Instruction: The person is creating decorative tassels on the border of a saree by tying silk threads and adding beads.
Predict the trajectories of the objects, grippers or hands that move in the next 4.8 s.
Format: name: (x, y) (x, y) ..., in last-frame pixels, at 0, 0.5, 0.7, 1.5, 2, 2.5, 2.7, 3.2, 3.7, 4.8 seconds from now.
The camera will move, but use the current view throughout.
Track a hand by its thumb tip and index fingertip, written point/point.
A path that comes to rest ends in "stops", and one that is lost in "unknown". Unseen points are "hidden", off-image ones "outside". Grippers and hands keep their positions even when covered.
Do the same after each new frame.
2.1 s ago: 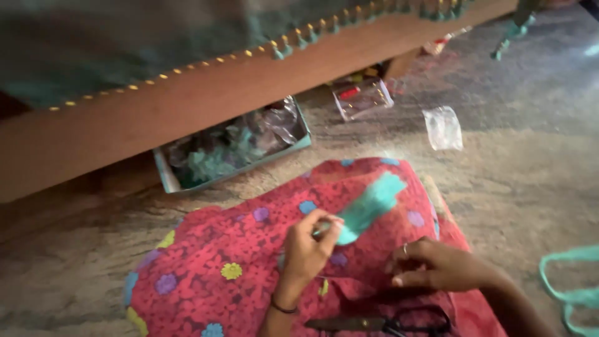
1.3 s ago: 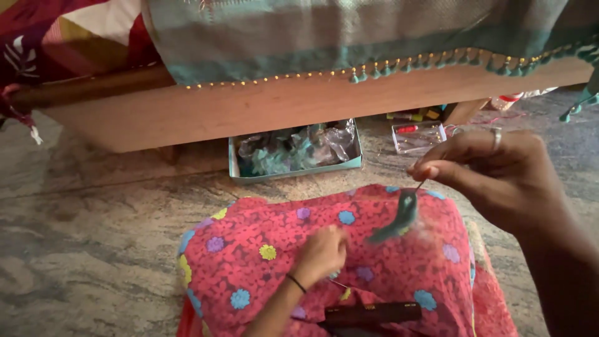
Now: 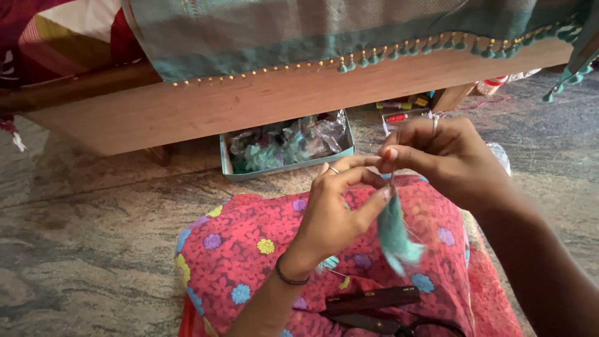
teal silk thread bundle: (393, 229) (410, 230) (398, 231) (427, 156) (411, 154) (389, 160) (371, 139) (366, 135) (362, 131) hidden
teal and silver saree: (346, 28) (346, 28) (346, 28) (346, 28) outside outside outside outside outside outside
metal needle: (392, 174) (390, 180) (387, 178) (434, 81) hidden hidden hidden (359, 106) (360, 107) hidden
left hand: (388, 195)/(383, 186) (381, 201)/(378, 199) (377, 195)/(378, 194) (350, 202)/(354, 200) (346, 73)/(346, 69) (351, 103)/(353, 104) (355, 115)/(356, 115) (353, 115)/(354, 115) (354, 114)/(356, 115) (370, 101)/(372, 90)
right hand: (393, 154)/(384, 156) (383, 165)/(379, 175) (376, 160)/(375, 172) (441, 52)/(436, 54) (411, 131)/(400, 118) (383, 144)/(377, 131) (371, 110)/(370, 106) (367, 106)/(363, 103) (365, 107)/(363, 105) (375, 96)/(374, 92)

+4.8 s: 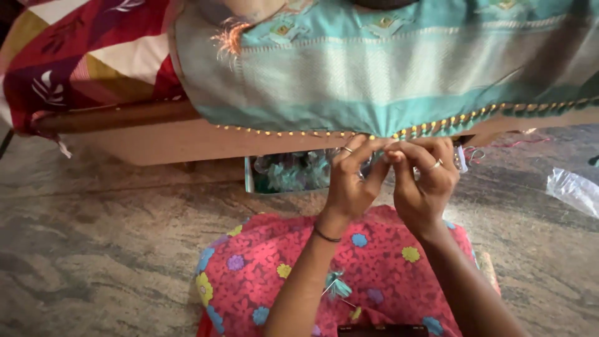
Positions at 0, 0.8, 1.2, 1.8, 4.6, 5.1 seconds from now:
teal silk thread bundle: hidden (388, 180) (380, 179) (378, 169) (382, 74) (384, 76)
teal and silver saree: (384, 66) (383, 64) (404, 63) (410, 45) (416, 61) (416, 61)
left hand: (388, 153)/(392, 142) (371, 130)/(383, 133) (375, 132)/(392, 124) (374, 135)/(392, 120) (365, 155)/(378, 162) (367, 154)/(382, 159)
right hand: (393, 147)/(393, 144) (379, 123)/(379, 118) (389, 111)/(388, 108) (392, 110)/(389, 105) unknown

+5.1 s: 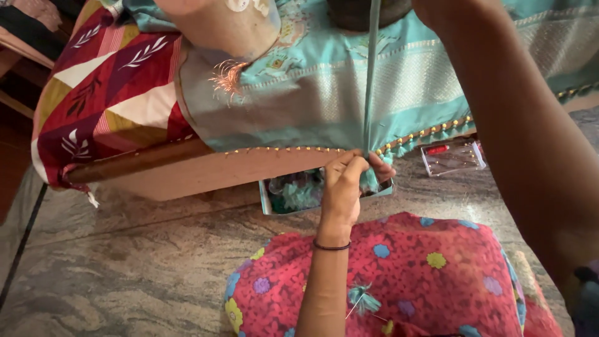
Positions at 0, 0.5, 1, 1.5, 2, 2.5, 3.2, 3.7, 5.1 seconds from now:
teal silk thread bundle: (371, 84) (416, 205) (371, 210) (372, 161) (382, 185) (392, 185) (373, 160) (367, 192) (364, 171)
teal and silver saree: (379, 84) (373, 73) (367, 80) (368, 78) (359, 84) (354, 91) (360, 72) (370, 77) (359, 92)
left hand: (364, 161)/(379, 164) (366, 166)/(356, 154) (361, 165)/(350, 168) (354, 172)/(346, 164) (367, 149)/(382, 148) (364, 149)/(377, 147) (369, 160)/(381, 159) (368, 160)/(380, 160) (357, 150)/(372, 155)

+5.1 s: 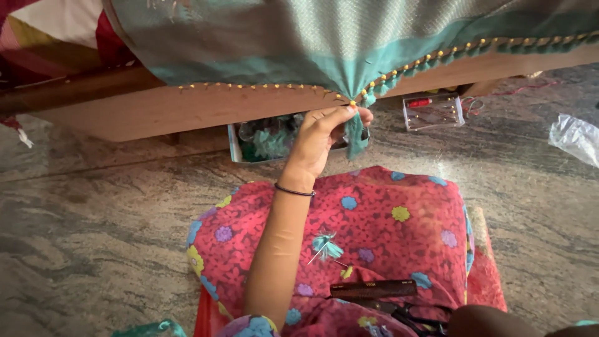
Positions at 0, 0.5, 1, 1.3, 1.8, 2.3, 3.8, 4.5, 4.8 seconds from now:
teal silk thread bundle: (355, 134) (359, 142) (358, 144) (362, 148) (363, 143) (363, 149) (372, 155) (365, 138) (366, 157)
dark brown comb: (373, 290) (373, 290) (363, 301) (391, 201) (381, 166) (412, 123) (428, 160) (378, 223) (378, 223)
teal and silver saree: (356, 39) (364, 30) (366, 19) (374, 19) (373, 25) (381, 27) (385, 28) (378, 24) (382, 19)
left hand: (348, 109)/(365, 116) (351, 111)/(366, 115) (349, 112)/(365, 119) (356, 114)/(371, 114) (355, 117)/(369, 121) (356, 121)/(369, 122) (364, 122)/(379, 127) (367, 143)/(373, 145) (358, 144)/(353, 125)

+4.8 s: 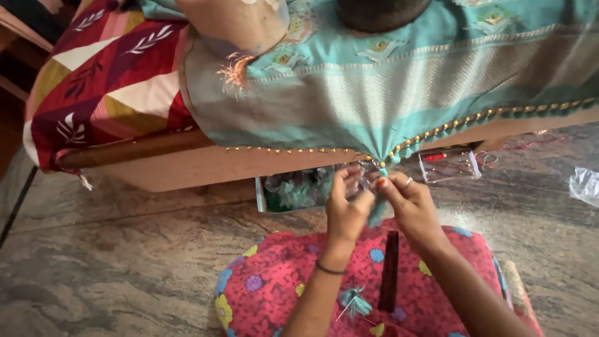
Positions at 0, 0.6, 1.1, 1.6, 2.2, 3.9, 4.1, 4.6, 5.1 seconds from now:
teal silk thread bundle: (379, 201) (381, 180) (382, 174) (380, 170) hidden (383, 166) (379, 169) (392, 191) (376, 195)
teal and silver saree: (388, 82) (384, 83) (385, 79) (380, 83) (393, 82) (401, 77) (391, 74) (407, 78) (390, 74)
left hand: (370, 189)/(365, 171) (382, 182)/(376, 176) (380, 171)/(390, 164) (384, 171)/(390, 173) (387, 178)/(381, 182) (385, 171)/(390, 172) (380, 170)/(384, 170) (384, 172)/(387, 172) (376, 168)/(380, 170)
right hand: (382, 182)/(371, 181) (387, 173)/(374, 169) (384, 178)/(375, 172) (400, 191)/(399, 172) (293, 88)/(296, 88) outside outside outside (556, 256)/(529, 252)

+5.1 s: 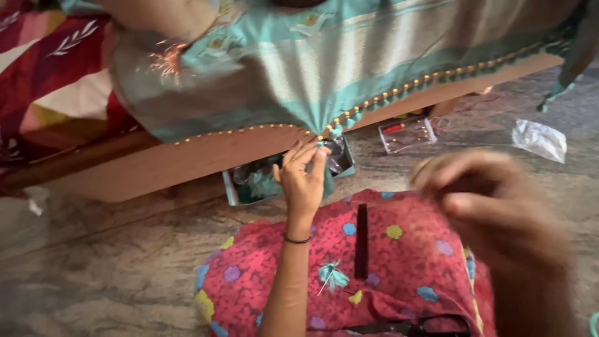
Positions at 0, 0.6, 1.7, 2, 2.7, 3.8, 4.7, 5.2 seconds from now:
teal silk thread bundle: (327, 178) (327, 171) (321, 178) (319, 179) (314, 163) (312, 155) (333, 167) (331, 160)
teal and silver saree: (323, 58) (328, 60) (323, 62) (315, 62) (320, 64) (312, 65) (318, 62) (314, 57)
thin copper thread strand: hidden hidden (303, 145) (314, 149) (305, 145) (318, 151) (332, 136) (329, 138)
left hand: (323, 152)/(328, 153) (325, 153)/(331, 156) (313, 151)/(313, 152) (312, 154)/(319, 156) (313, 156)/(314, 153) (311, 156)/(316, 156) (331, 147)/(329, 149) (328, 148)/(313, 143)
right hand: (450, 209)/(434, 210) (357, 185)/(359, 186) (296, 138)/(297, 136) (319, 161)/(320, 150) (305, 145)/(301, 146) (322, 154)/(321, 141) (340, 135)/(343, 134) (338, 137)/(336, 137)

